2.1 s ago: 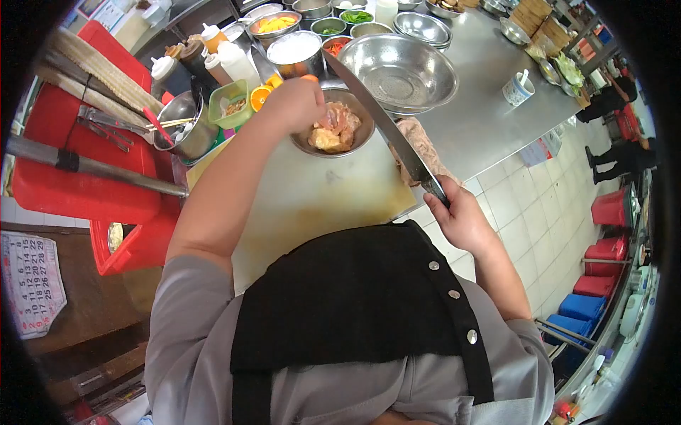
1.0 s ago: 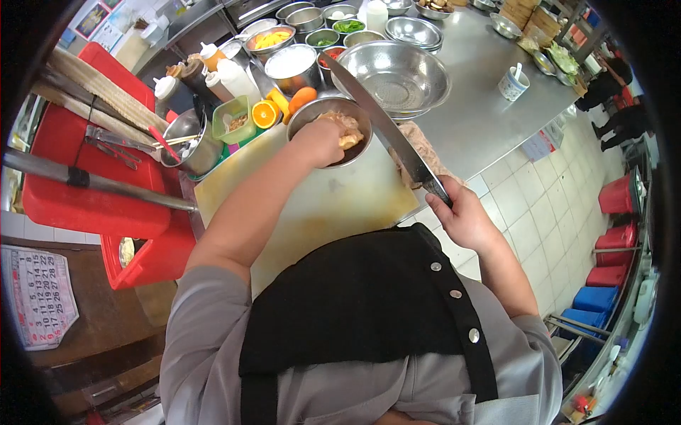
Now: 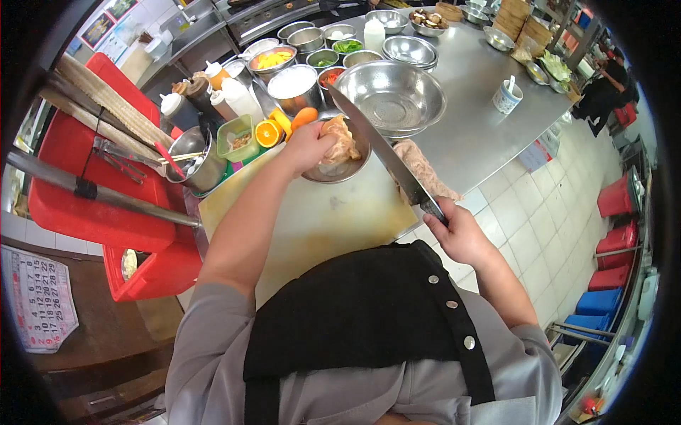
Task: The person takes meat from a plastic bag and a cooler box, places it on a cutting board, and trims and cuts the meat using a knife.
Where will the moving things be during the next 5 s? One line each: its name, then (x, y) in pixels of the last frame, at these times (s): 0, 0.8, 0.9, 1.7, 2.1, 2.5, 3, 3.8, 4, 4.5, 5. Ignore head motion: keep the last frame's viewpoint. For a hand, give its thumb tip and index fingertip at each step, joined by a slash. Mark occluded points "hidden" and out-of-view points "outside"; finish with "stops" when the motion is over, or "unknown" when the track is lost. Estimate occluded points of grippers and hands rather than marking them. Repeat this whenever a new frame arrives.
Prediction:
long knife with black handle: (392, 157) (386, 150) (385, 152) (380, 157) (374, 156) (371, 157) (366, 156) (358, 144) (361, 139) (356, 151) (354, 147)
piece of raw chicken meat: (338, 140) (336, 129) (330, 132) (328, 137) (323, 136) (322, 136) (320, 138) (332, 140) (338, 139) (318, 134) (331, 140)
left hand: (337, 138)/(339, 136) (331, 134)/(337, 126) (323, 133)/(329, 123) (307, 127)/(316, 121) (310, 124)/(316, 114) (308, 123)/(314, 112) (308, 126)/(314, 117) (320, 130)/(327, 115) (329, 137)/(333, 120) (309, 127)/(314, 114) (326, 138)/(333, 125)
right hand: (428, 218)/(429, 208) (424, 211)/(426, 199) (424, 212)/(426, 200) (423, 216)/(424, 205) (420, 218)/(421, 206) (418, 219)/(419, 204) (417, 217)/(421, 200) (404, 205)/(409, 192) (404, 201)/(410, 189) (406, 211)/(413, 198) (395, 204)/(406, 193)

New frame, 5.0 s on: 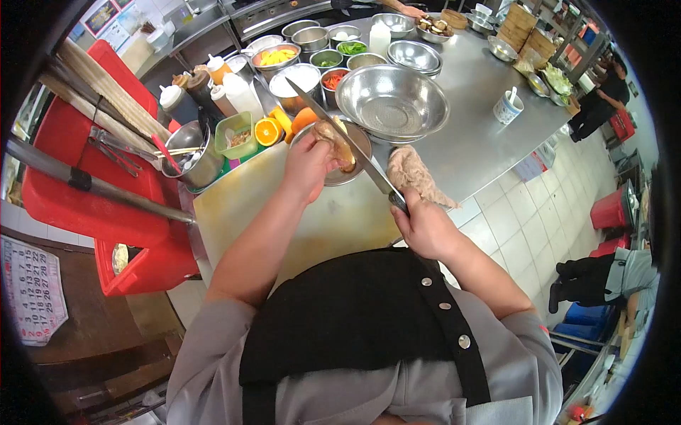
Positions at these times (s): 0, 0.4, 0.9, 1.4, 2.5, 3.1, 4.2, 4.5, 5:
long knife with black handle: (356, 151) (357, 147) (343, 149) (349, 150) (353, 156) (343, 150) (348, 146) (345, 139) (356, 138)
left hand: (329, 140)/(336, 128) (339, 147)/(346, 140) (336, 143)/(343, 136) (337, 146)/(342, 138) (328, 138)/(333, 129) (337, 150)/(341, 139) (333, 147)/(329, 136) (340, 151)/(341, 142) (326, 143)/(329, 132)
right hand: (395, 210)/(406, 199) (390, 205)/(397, 192) (383, 203)/(391, 193) (377, 206)/(383, 202) (389, 213)/(397, 203) (378, 207)/(388, 200) (385, 201)/(391, 192) (380, 193)/(388, 185) (389, 196)/(395, 187)

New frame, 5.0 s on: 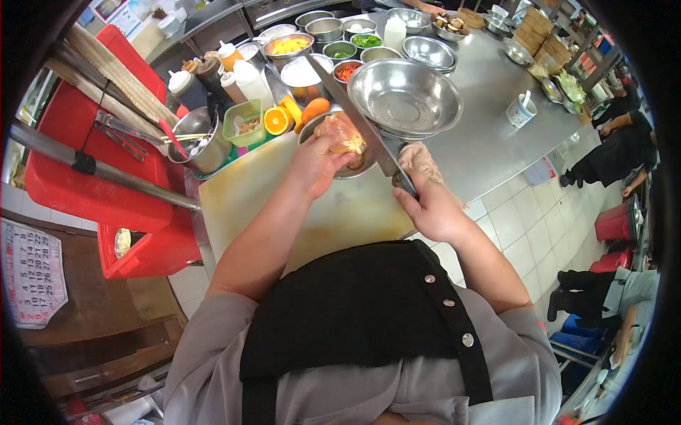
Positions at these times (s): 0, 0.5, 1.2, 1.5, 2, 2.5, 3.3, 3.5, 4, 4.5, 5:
long knife with black handle: (367, 132) (347, 142) (353, 153) (358, 153) (365, 144) (366, 141) (470, 144) (505, 157) (538, 186) (546, 209) (525, 196)
piece of raw chicken meat: (343, 133) (348, 129) (340, 123) (346, 124) (338, 134) (349, 140) (346, 146) stops
beige wiping cloth: (422, 165) (422, 165) (422, 165) (422, 165) (422, 165) (422, 165) (422, 165) (426, 168) (445, 161) (457, 168) (442, 174)
left hand: (336, 135)/(340, 124) (341, 139)/(343, 126) (324, 123)/(329, 114) (329, 128)/(334, 117) (323, 125)/(328, 117) (338, 132)/(341, 126) (387, 151)/(394, 136) (432, 208)/(433, 176) (449, 168)/(435, 159) (454, 173)/(445, 156) (439, 152)/(440, 156)
right hand: (398, 192)/(404, 184) (385, 199)/(398, 194) (397, 211)/(407, 201) (402, 216)/(412, 201) (397, 214)/(401, 206) (394, 203)/(401, 196) (463, 234)/(464, 228) (488, 244)/(487, 238) (537, 252)/(536, 244) (548, 265)/(545, 258) (527, 259)/(529, 247)

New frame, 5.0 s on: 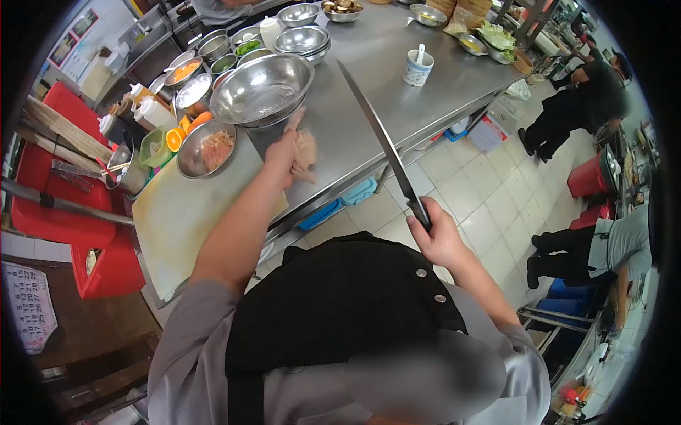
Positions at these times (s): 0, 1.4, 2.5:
long knife with black handle: (389, 149) (398, 171) (181, 210)
beige wiping cloth: (303, 151) (333, 164) (257, 170)
left hand: (294, 131)/(305, 134) (335, 183)/(345, 167) (186, 290)/(184, 285)
right hand: (410, 221)/(415, 207) (414, 240)/(422, 230) (210, 209)/(205, 194)

